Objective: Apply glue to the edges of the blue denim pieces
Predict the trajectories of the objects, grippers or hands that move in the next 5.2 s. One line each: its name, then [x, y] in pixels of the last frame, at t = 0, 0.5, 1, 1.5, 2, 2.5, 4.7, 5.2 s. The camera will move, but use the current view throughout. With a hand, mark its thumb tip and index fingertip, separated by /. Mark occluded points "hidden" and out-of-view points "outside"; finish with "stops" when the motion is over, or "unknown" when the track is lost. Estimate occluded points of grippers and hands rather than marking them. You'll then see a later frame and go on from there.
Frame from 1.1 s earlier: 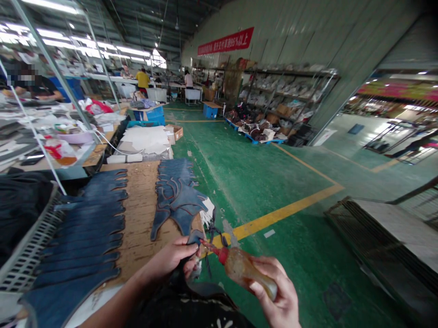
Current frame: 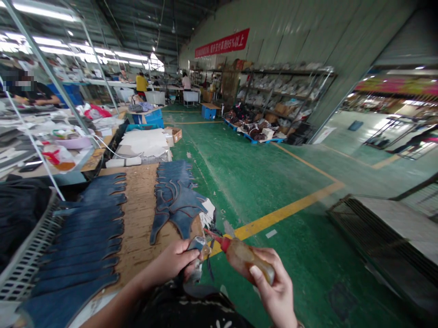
glue squeeze bottle with red nozzle: [245, 259] [243, 265] [244, 264] [241, 266] [249, 278] [262, 279] [277, 280] [281, 281]
curved blue denim piece: [193, 257] [178, 244] [180, 240] [182, 236] [191, 236] [216, 230] [229, 263] [234, 299]
left hand: [200, 250]/[198, 261] [184, 250]/[196, 240] [182, 251]/[194, 243] [183, 250]/[195, 241] [191, 242]/[202, 232] [216, 191]/[210, 189] [238, 247]/[237, 247] [239, 250]/[238, 259]
right hand: [252, 268]/[252, 257] [254, 269]/[250, 260] [253, 265]/[249, 256] [252, 268]/[247, 258] [261, 278]/[254, 268] [276, 271]/[262, 263] [296, 281]/[280, 265] [289, 291]/[290, 280]

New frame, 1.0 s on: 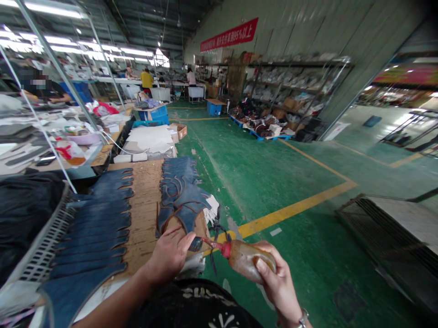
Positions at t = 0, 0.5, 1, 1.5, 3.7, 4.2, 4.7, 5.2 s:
glue squeeze bottle with red nozzle: [246, 259] [243, 261] [251, 273] [264, 274] [279, 276] [284, 277] [287, 274] [291, 279]
curved blue denim piece: [183, 233] [185, 230] [193, 230] [219, 224] [231, 257] [235, 292] [234, 272] [238, 281]
left hand: [185, 244]/[196, 237] [186, 243]/[198, 235] [194, 236]/[205, 226] [219, 186]/[213, 184] [241, 242]/[239, 242] [242, 245]/[241, 254] [243, 245]/[239, 251] [243, 244]/[238, 249]
right hand: [255, 260]/[252, 252] [254, 263]/[249, 254] [263, 273]/[256, 264] [279, 267]/[265, 259] [300, 278]/[283, 262] [292, 288]/[293, 277] [295, 290]/[299, 279] [298, 293]/[302, 282]

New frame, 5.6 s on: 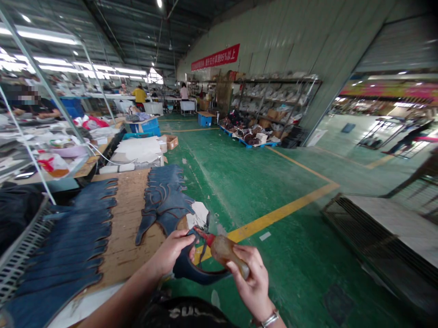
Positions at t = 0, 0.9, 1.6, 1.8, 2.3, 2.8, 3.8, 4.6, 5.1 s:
glue squeeze bottle with red nozzle: [227, 253] [233, 257] [232, 258] [225, 271] [223, 271] [191, 262] [179, 237] [181, 241] [180, 244]
curved blue denim piece: [186, 265] [177, 239] [184, 243] [185, 250] [171, 255] [156, 235] [145, 211] [151, 215] [155, 225]
left hand: [198, 236]/[196, 243] [176, 239]/[190, 233] [176, 242]/[191, 236] [175, 242]/[190, 236] [172, 235]/[182, 229] unknown
right hand: [232, 264]/[235, 254] [242, 260]/[240, 253] [243, 259]/[241, 253] [235, 266]/[231, 263] [231, 267]/[227, 261] [193, 257]/[192, 240] [183, 229]/[186, 229] [184, 232]/[185, 234] [182, 236]/[186, 239]

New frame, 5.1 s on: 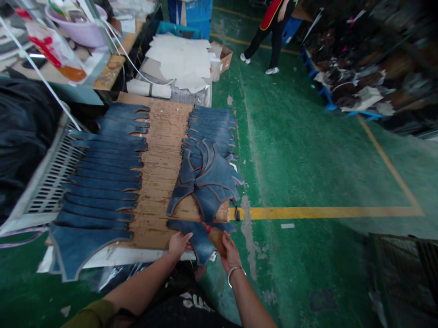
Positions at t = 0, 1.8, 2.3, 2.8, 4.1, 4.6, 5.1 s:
glue squeeze bottle with red nozzle: [218, 241] [251, 271] outside outside outside outside outside
curved blue denim piece: [200, 240] outside stops
curved blue denim piece: [182, 188] [146, 171] outside outside outside outside outside
left hand: [191, 232]/[191, 239] [140, 165]/[140, 160] outside/[197, 289] outside outside outside outside
right hand: [223, 236]/[223, 230] [262, 272]/[256, 265] outside/[340, 319] outside outside outside outside

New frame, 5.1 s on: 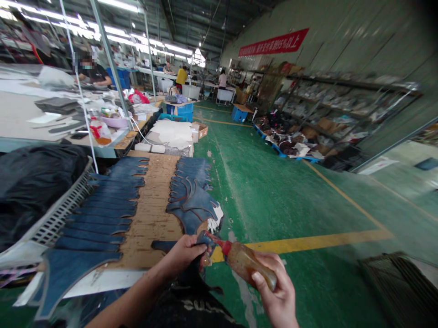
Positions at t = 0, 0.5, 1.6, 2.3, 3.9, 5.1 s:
glue squeeze bottle with red nozzle: [248, 263] [245, 256] [253, 258] [243, 271] [239, 262] [257, 245]
curved blue denim piece: [198, 260] [200, 256] [196, 236] [198, 229] [211, 257] [202, 259]
left hand: [211, 248]/[209, 252] [213, 247]/[209, 256] [199, 240]/[205, 230] [201, 234]/[207, 226] [231, 238]/[231, 237] [216, 219]/[214, 227]
right hand: [251, 271]/[252, 262] [254, 265]/[254, 257] [263, 262]/[260, 255] [254, 269]/[249, 260] [254, 258]/[241, 239] [262, 254]/[264, 245]

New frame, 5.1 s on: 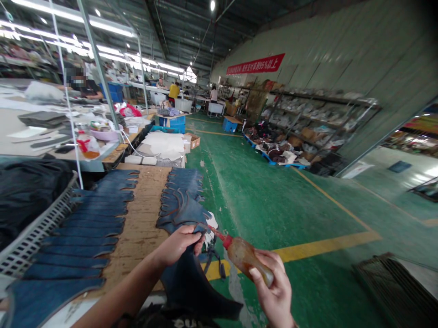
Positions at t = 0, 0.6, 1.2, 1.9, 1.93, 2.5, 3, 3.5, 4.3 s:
glue squeeze bottle with red nozzle: [246, 258] [241, 256] [247, 264] [261, 261] [262, 263] [250, 279] [241, 292] [254, 279] [240, 285]
curved blue denim piece: [190, 278] [190, 268] [192, 268] [194, 276] [192, 276] [190, 256] [188, 257] [191, 258] [192, 256]
left hand: [204, 233]/[203, 242] [207, 238]/[204, 249] [208, 242]/[207, 249] [204, 239]/[203, 250] [203, 240]/[204, 247] [190, 243]/[202, 241] stops
right hand: [252, 268]/[253, 258] [248, 268]/[249, 257] [254, 276]/[255, 264] [270, 266]/[267, 258] [271, 266]/[267, 258] [259, 280]/[256, 272] [252, 292]/[246, 280] [263, 280]/[257, 269] [254, 287]/[246, 273]

